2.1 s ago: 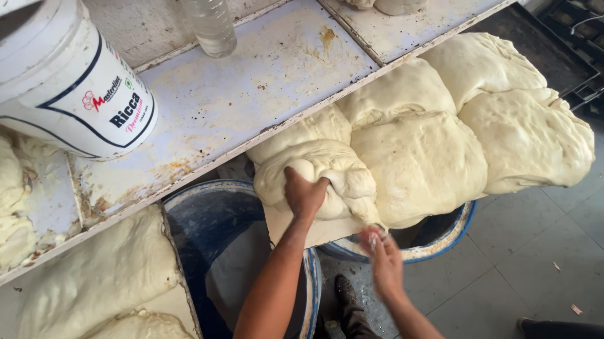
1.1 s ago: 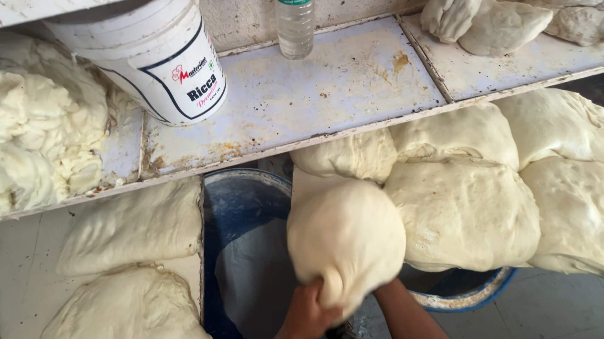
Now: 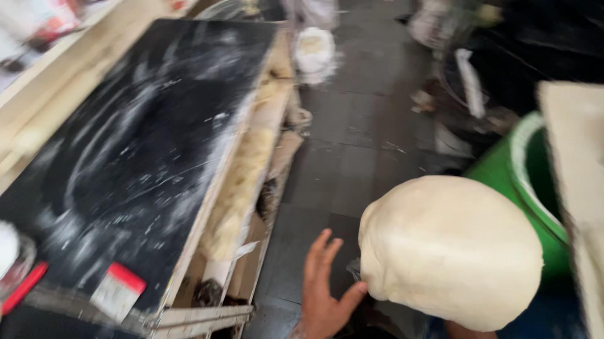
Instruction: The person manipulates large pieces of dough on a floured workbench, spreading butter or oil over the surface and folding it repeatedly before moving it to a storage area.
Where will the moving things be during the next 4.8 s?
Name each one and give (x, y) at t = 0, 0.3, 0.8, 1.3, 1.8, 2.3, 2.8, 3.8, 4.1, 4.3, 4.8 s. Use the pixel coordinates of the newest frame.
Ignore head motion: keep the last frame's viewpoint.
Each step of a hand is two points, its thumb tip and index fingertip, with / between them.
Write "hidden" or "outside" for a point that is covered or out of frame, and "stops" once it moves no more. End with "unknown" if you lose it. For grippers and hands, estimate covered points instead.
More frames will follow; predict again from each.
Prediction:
large piece of pale dough: (451, 250) (344, 186) outside (171, 125) (156, 106) (165, 104) (164, 103) (165, 102) (174, 107) (177, 102) (151, 123)
left hand: (365, 282)/(336, 238) (336, 218)/(301, 183) (181, 197)/(163, 192) (143, 132)/(131, 131) (153, 106)/(137, 104) (176, 97)/(152, 97) (149, 149)/(137, 158) (182, 143)/(160, 141) (177, 130)/(178, 150) (188, 122)/(175, 134) (153, 163)/(143, 174)
right hand: (475, 242)/(460, 230) (389, 177)/(371, 166) outside (174, 149)/(167, 134) (170, 105)/(153, 101) (156, 88)/(150, 90) (110, 84)/(102, 87) (131, 116)/(121, 116) (139, 134)/(129, 141) (166, 119)/(140, 132) (95, 141)/(67, 152)

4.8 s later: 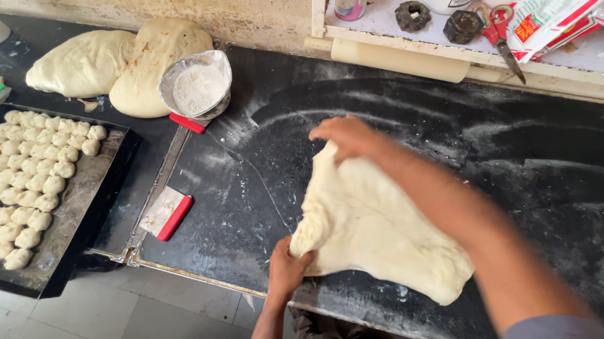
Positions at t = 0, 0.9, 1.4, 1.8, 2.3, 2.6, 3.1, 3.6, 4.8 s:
large piece of pale dough: (377, 226) (381, 226) (386, 220) (388, 217) (409, 212) (405, 215) (429, 225) (430, 218) (411, 228)
left hand: (314, 253)/(303, 237) (337, 251)/(332, 216) (387, 223)/(399, 194) (403, 215)/(414, 192) (467, 210)/(518, 202) (455, 214)/(488, 216) (522, 213)/(570, 206) (438, 284)/(452, 245) (370, 297)/(364, 252)
right hand: (343, 162)/(323, 139) (341, 201)/(348, 173) (386, 269)/(382, 245) (425, 265)/(423, 244) (462, 261)/(470, 260) (454, 246)/(466, 235) (524, 277)/(565, 266) (495, 213)/(500, 216) (316, 200)/(320, 181)

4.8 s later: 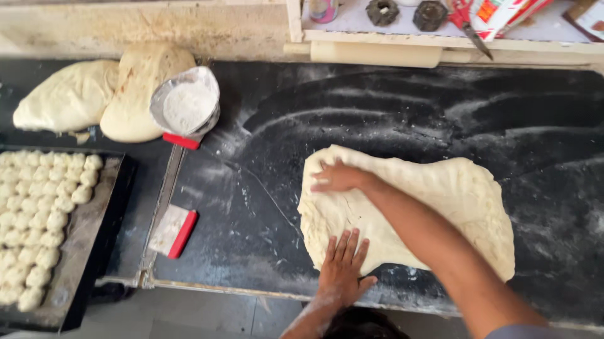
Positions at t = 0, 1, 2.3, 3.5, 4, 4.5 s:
large piece of pale dough: (406, 212) (418, 216) (445, 196) (457, 197) (461, 201) (467, 207)
left hand: (376, 285)/(364, 242) (401, 213)/(403, 196) (470, 204)/(460, 166) (478, 237)/(471, 203) (484, 262)/(477, 220) (427, 265)/(424, 224)
right hand: (311, 198)/(313, 180) (415, 250)/(421, 226) (478, 176)/(495, 154) (519, 215)/(519, 205) (522, 226)/(556, 208) (451, 176)/(459, 150)

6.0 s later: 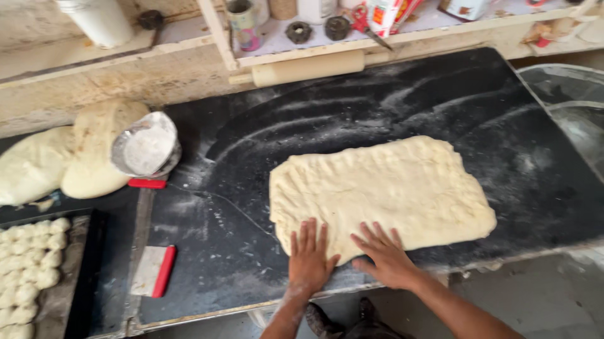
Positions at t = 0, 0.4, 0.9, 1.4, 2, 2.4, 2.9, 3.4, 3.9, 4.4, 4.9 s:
large piece of pale dough: (377, 198) (387, 198) (381, 197) (407, 219) stops
left hand: (336, 254)/(322, 221) (379, 266)/(361, 230) (385, 300)/(362, 272) outside unknown
right hand: (355, 259)/(352, 230) (414, 236)/(413, 210) (415, 243)/(416, 210) outside outside unknown

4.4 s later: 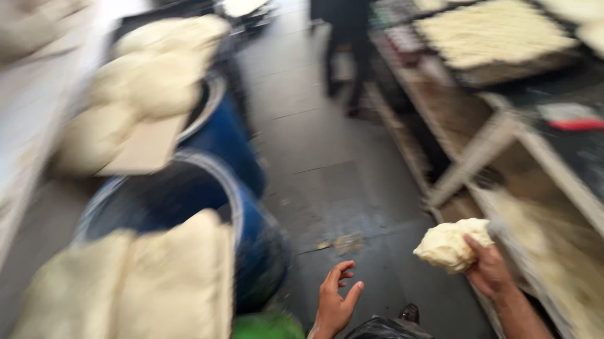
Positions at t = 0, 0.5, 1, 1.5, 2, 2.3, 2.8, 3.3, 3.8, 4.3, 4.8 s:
lump of pale yellow butter: (453, 245) outside outside outside outside outside outside outside outside outside outside
left hand: (360, 283)/(351, 263) (556, 327)/(564, 310) outside outside outside outside outside outside outside outside outside
right hand: (470, 236)/(461, 225) outside outside outside outside outside outside outside outside outside outside

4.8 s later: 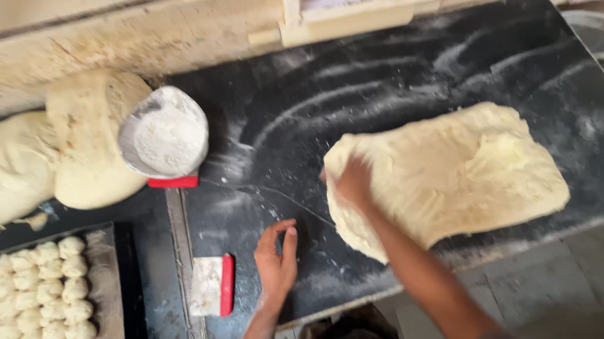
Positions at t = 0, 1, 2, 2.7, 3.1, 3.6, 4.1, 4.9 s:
lump of pale yellow butter: (351, 158) (400, 170) (470, 192) (502, 131) (450, 196) (390, 188) (382, 205) (510, 88)
left hand: (289, 230)/(290, 224) (321, 187)/(325, 183) (311, 226)/(312, 213) (358, 244)/(348, 223) (367, 224)/(355, 206) (361, 215)/(349, 196) (372, 198)/(366, 178) (361, 176)/(356, 162)
right hand: (328, 204)/(341, 188) (389, 177)/(393, 173) (447, 205)/(454, 208) (489, 124)/(505, 127) (445, 210)/(444, 195) (388, 205)/(396, 187) (380, 209)/(377, 200) (445, 109)/(453, 106)

